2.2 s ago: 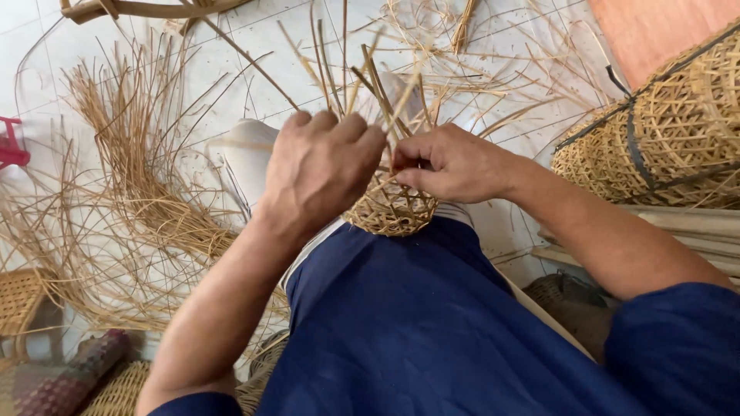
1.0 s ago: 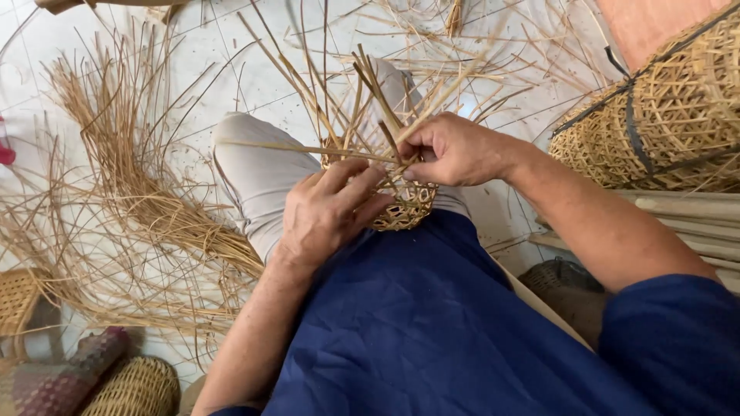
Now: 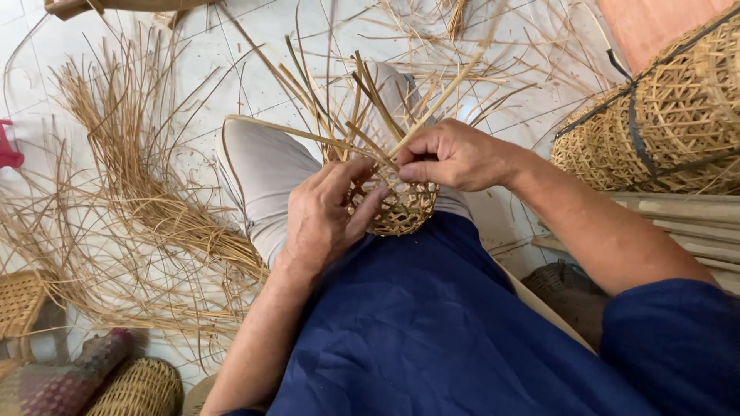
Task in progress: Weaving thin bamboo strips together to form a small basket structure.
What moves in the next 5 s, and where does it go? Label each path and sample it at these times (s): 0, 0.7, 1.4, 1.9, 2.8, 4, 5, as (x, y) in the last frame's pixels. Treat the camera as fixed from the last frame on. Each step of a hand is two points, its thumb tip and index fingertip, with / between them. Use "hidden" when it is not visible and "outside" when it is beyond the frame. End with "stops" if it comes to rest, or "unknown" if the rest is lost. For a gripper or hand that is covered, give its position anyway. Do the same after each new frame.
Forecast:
left hand: (388, 189)/(375, 169) (380, 161)/(361, 172) (373, 162)/(375, 163) (381, 170)/(388, 162) (384, 170)/(397, 174) (380, 165)/(394, 156) (387, 174)/(404, 165)
right hand: (398, 169)/(394, 181) (394, 176)/(397, 181) (394, 166)/(386, 170) (396, 165)/(399, 181) (398, 160)/(404, 175) (415, 158)/(405, 166) (416, 176)/(402, 163)

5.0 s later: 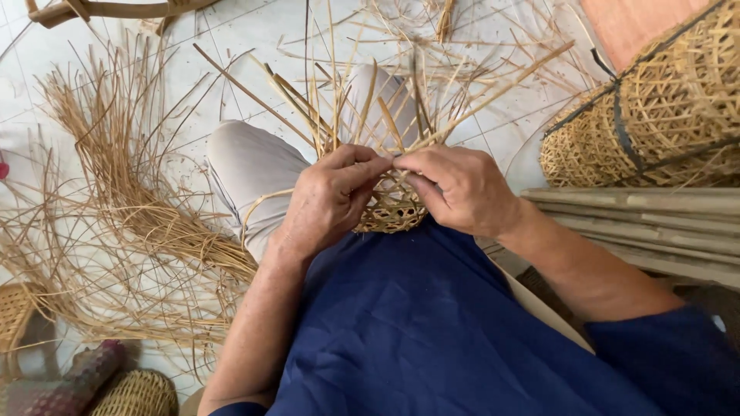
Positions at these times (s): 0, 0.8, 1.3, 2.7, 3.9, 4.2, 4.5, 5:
left hand: (378, 173)/(394, 164) (376, 179)/(382, 139) (380, 163)/(394, 141) (366, 161)/(367, 158) (289, 174)/(299, 201) (295, 229)/(292, 241) (311, 272)/(307, 263) (381, 302)/(376, 289)
right hand: (407, 175)/(392, 162) (389, 178)/(390, 160) (392, 178)/(410, 177) (391, 169)/(405, 181) (391, 170)/(390, 181) (393, 169)/(389, 178) (395, 168)/(398, 180) (398, 170)/(397, 178)

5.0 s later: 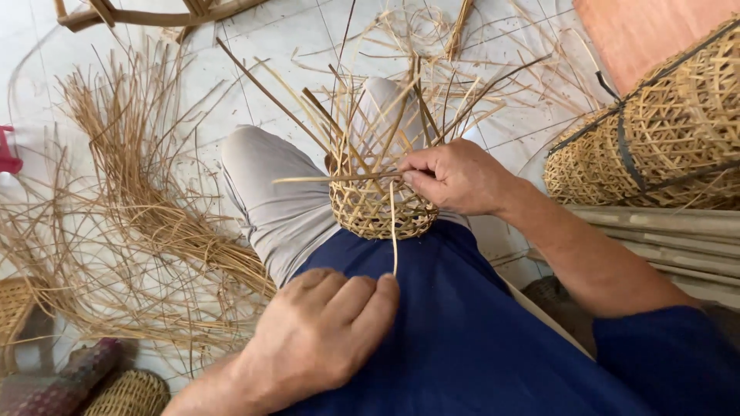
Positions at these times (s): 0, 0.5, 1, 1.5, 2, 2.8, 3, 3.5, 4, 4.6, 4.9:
left hand: (393, 298)/(387, 285) (394, 213)/(375, 166) (398, 198)/(396, 147) (382, 175)/(397, 163) (383, 190)/(392, 173) (386, 180)/(390, 177) (381, 174)/(390, 170) (377, 177)/(381, 175) (394, 196)/(402, 192) (392, 172)/(396, 169) (389, 171)/(394, 167)
right hand: (409, 176)/(407, 184) (413, 173)/(418, 187) (417, 175)/(422, 188) (419, 169)/(419, 181) (417, 174)/(420, 187) (413, 199)/(413, 183) (418, 197)/(402, 162) (466, 175)/(456, 152) (420, 226)/(430, 155) (434, 168)/(430, 170) (435, 194)/(442, 169)

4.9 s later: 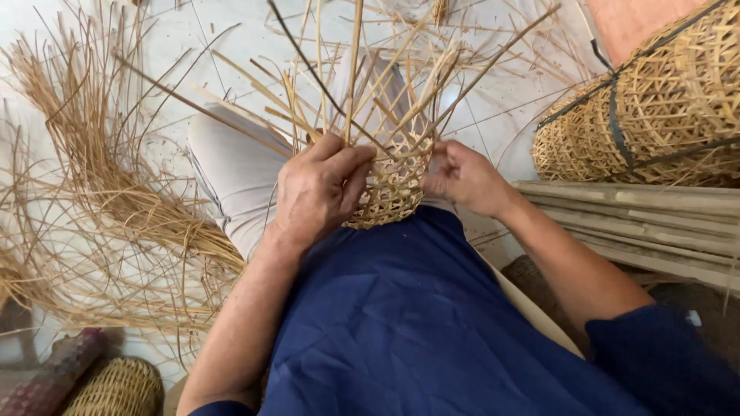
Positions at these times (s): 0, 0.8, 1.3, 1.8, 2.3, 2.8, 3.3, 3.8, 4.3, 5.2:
left hand: (369, 162)/(375, 157) (365, 164)/(371, 159) (367, 174)/(373, 169) (366, 165)/(372, 159) (368, 166)/(367, 163) (367, 170)/(356, 159) (363, 172)/(365, 150) (357, 193)/(378, 171) (333, 159)/(321, 160) (317, 217)/(304, 227)
right hand: (421, 182)/(428, 153) (370, 142)/(354, 135) (368, 142)/(366, 120) (397, 168)/(366, 172) (397, 146)/(365, 150) (384, 161)/(379, 170) (377, 157)/(384, 170) (377, 160)/(385, 170) (378, 158)/(384, 166) (376, 163)/(382, 179)

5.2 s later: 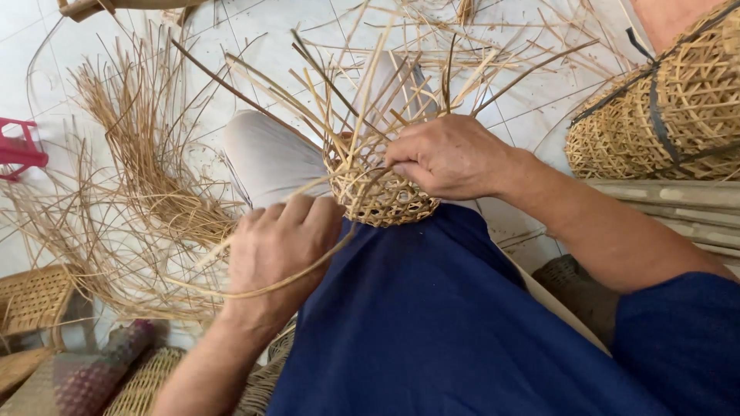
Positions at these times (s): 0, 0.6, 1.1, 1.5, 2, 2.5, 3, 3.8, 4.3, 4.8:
left hand: (335, 212)/(323, 222) (338, 193)/(330, 191) (386, 187)/(386, 173) (390, 174)/(392, 144) (383, 181)/(376, 169) (378, 171)/(386, 163) (373, 171)/(381, 163) (382, 164)/(382, 159) (380, 163)/(380, 162) (378, 160)/(374, 162)
right hand: (393, 160)/(399, 175) (393, 169)/(398, 178) (421, 156)/(424, 165) (410, 165)/(422, 170) (390, 174)/(395, 177) (397, 176)/(403, 173) (394, 169)/(395, 172) (417, 148)/(401, 135) (372, 134)/(356, 133) (368, 145)/(345, 134)

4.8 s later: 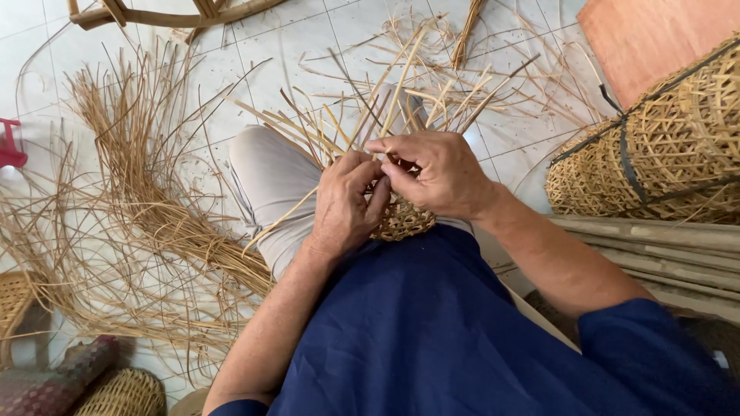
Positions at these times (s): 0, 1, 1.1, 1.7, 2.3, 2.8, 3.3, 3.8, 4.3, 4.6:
left hand: (390, 177)/(386, 179) (388, 187)/(391, 182) (388, 188)/(393, 183) (397, 185)/(398, 179) (386, 184)/(382, 176) (391, 187)/(381, 168) (393, 187)/(381, 167) (391, 183)/(375, 162) (393, 193)/(382, 158) (343, 220)/(341, 197)
right hand: (388, 160)/(369, 148) (397, 170)/(374, 146) (393, 165)/(379, 142) (404, 165)/(397, 169) (411, 153)/(389, 166) (408, 188)/(404, 179) (406, 181)/(409, 190) (405, 192)/(403, 180) (395, 181)/(402, 189) (395, 180)/(400, 192)

